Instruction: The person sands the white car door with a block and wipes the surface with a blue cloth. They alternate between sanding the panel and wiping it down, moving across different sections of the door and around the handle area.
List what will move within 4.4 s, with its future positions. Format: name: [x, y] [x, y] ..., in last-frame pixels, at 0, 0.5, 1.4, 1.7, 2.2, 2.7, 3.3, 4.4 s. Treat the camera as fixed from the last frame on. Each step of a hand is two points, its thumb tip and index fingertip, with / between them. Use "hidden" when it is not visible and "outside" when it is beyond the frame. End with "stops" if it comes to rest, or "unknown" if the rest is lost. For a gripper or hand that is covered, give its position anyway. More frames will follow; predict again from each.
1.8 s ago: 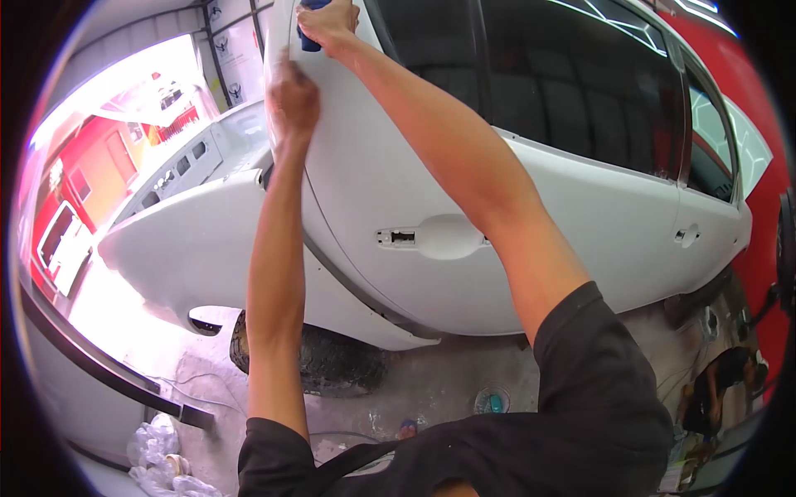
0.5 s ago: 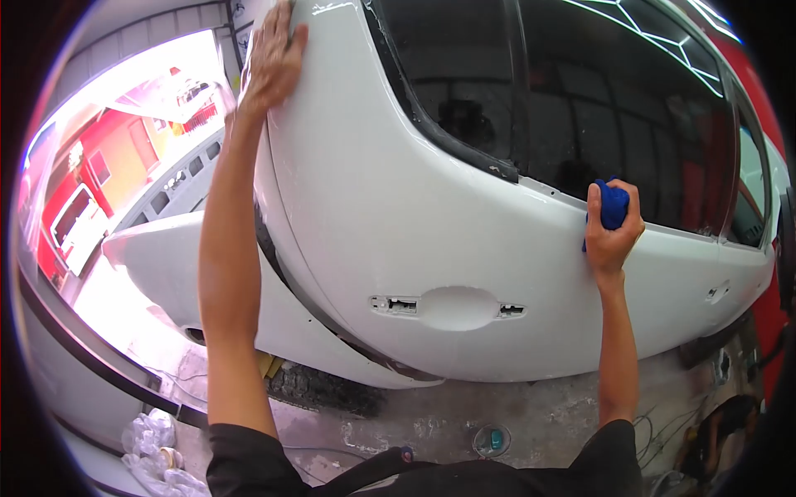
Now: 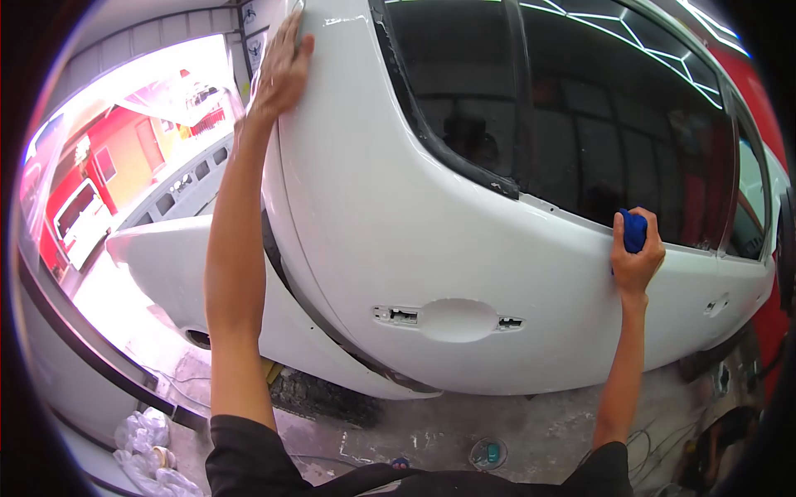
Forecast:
blue cloth: [633, 231] [646, 232] [647, 235] stops
dark gray sanding block: hidden [307, 12] [342, 7] [350, 10] [358, 16] hidden hidden hidden
left hand: [307, 35]/[296, 10] [314, 30]/[305, 4] [349, 1]/outside [351, 5]/outside [361, 9]/outside [343, 0]/outside outside [356, 14]/outside
right hand: [620, 214]/[633, 214] [635, 213]/[643, 214] [636, 218]/[645, 218] [636, 218]/[645, 219] [636, 222]/[647, 222] [641, 226]/[655, 228] stops

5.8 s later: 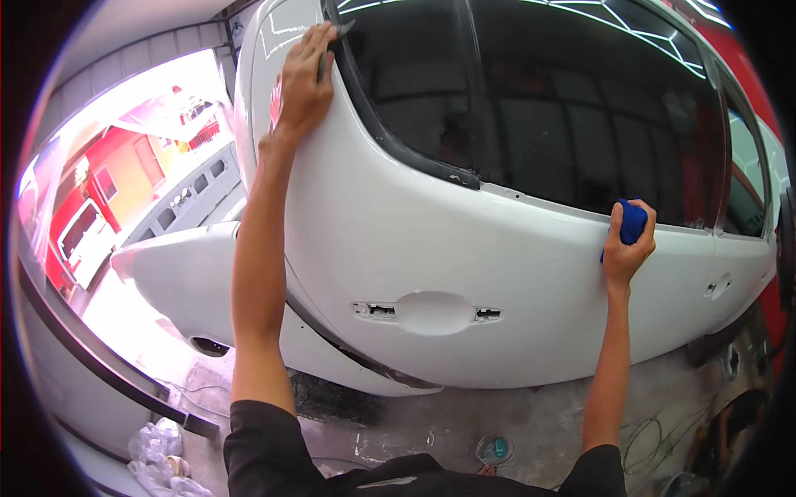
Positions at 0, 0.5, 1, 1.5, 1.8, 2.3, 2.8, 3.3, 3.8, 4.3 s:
dark gray sanding block: [331, 47] [279, 26] [268, 73] [262, 61] [282, 77] [261, 77] [267, 124] [279, 169] [262, 94] [335, 172]
left hand: [329, 50]/[334, 25] [281, 22]/[282, 7] [266, 83]/[265, 60] [262, 67]/[266, 44] [280, 82]/[282, 56] [262, 83]/[263, 60] [268, 138]/[263, 108] [279, 183]/[271, 153] [282, 111]/[256, 82] [345, 181]/[316, 134]

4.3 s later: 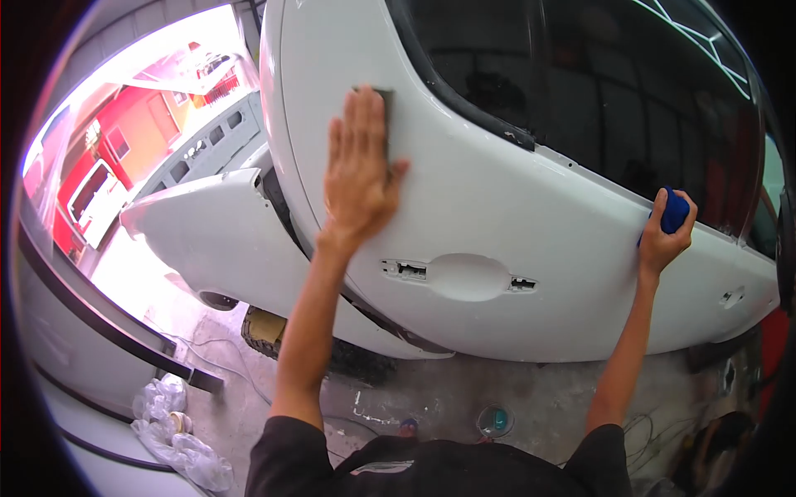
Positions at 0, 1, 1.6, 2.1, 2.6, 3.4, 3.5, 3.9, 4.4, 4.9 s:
dark gray sanding block: [378, 114] [385, 6] [402, 8] [404, 33] [411, 62] outside outside outside [342, 25] [350, 172]
left hand: [388, 126]/[360, 72] [417, 34]/outside [429, 36]/outside [434, 58]/[406, 9] [425, 99]/[412, 40] [391, 1]/outside outside outside [365, 44]/outside [368, 177]/[331, 133]

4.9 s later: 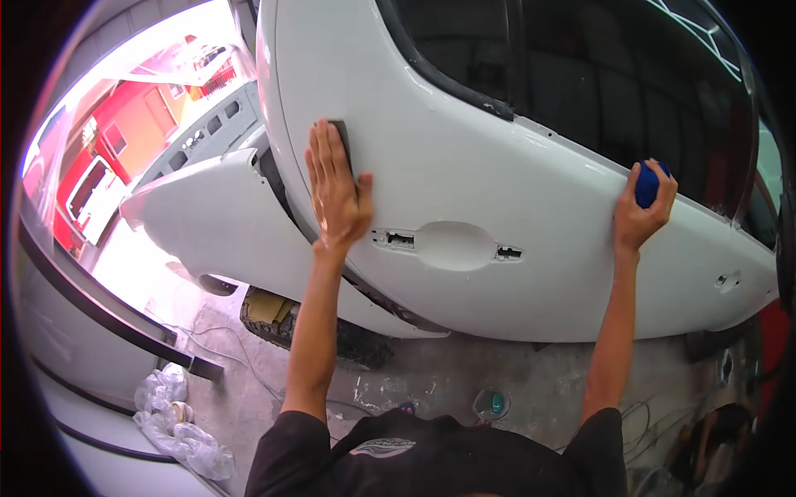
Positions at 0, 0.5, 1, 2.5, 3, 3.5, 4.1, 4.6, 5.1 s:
blue cloth: [647, 184] [356, 91] [292, 75] [562, 134] [585, 144] [619, 162] stops
dark gray sanding block: [340, 145] [348, 152] [305, 119] [323, 137] [466, 202] [387, 80] [468, 142] [455, 129] [468, 120]
left hand: [357, 150]/[323, 110] [375, 173]/[333, 133] [333, 131]/[291, 103] [355, 146]/[308, 115] [463, 205]/[432, 153] [414, 95]/[370, 54] [483, 171]/[462, 114] [498, 167]/[464, 113] [494, 157]/[462, 102]
right hand: [636, 166]/[645, 160] [341, 95]/[349, 82] [300, 79]/[290, 68] [533, 117]/[552, 124] [560, 130]/[577, 134] [601, 144]/[611, 148] [605, 144]/[616, 148] stops

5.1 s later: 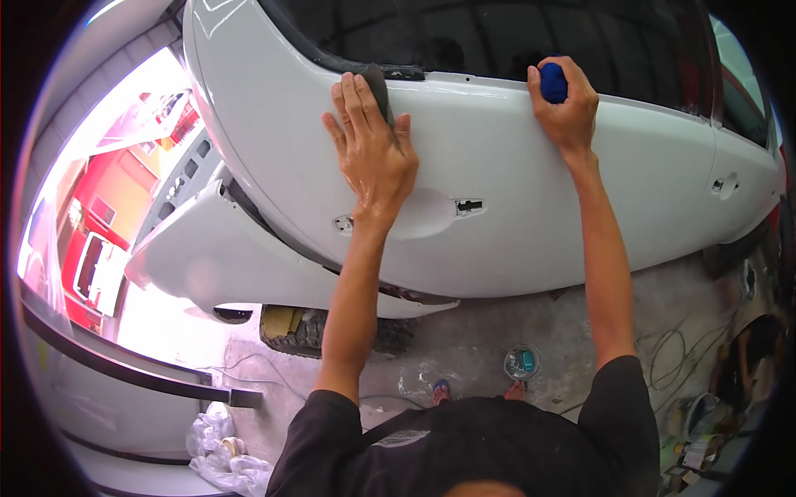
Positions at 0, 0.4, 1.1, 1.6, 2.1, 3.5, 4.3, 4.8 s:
dark gray sanding block: [374, 93] [406, 121] [367, 98] [414, 119] [372, 103] [370, 94] [300, 71] [392, 139]
left hand: [412, 117]/[363, 79] [439, 146]/[391, 102] [405, 115]/[348, 80] [436, 131]/[381, 91] [412, 117]/[352, 91] [415, 116]/[361, 74] [331, 81]/[287, 47] [355, 122]/[313, 85]

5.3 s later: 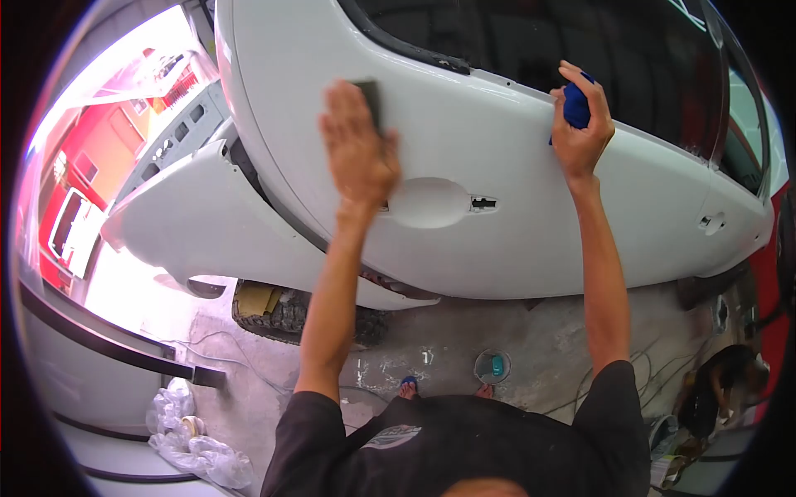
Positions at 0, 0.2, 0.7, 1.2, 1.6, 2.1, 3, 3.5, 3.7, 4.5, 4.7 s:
blue cloth: [576, 104] [482, 60] [271, 77] [521, 63] [595, 98] [596, 98] [593, 97] [581, 90] [582, 90] [597, 98] [597, 96]
dark gray sanding block: [367, 107] [291, 103] [322, 107] [284, 92] [326, 86] [335, 93] [343, 107] [318, 122] [342, 133] [297, 117] [344, 168]
left hand: [393, 125]/[349, 86] [329, 100]/[275, 90] [343, 114]/[296, 89] [318, 99]/[269, 83] [370, 102]/[327, 71] [355, 108]/[318, 75] [355, 110]/[316, 84] [373, 127]/[335, 104] [376, 135]/[330, 114] [334, 131]/[288, 113] [359, 164]/[312, 141]
right hand: [562, 89]/[564, 72] [441, 62]/[463, 51] [279, 77]/[274, 73] [493, 45]/[512, 53] [577, 77]/[589, 90] [579, 80]/[589, 92] [583, 83]/[594, 93] [575, 87]/[585, 92] [576, 84]/[587, 89] [579, 78]/[590, 87] [579, 76]/[589, 83]

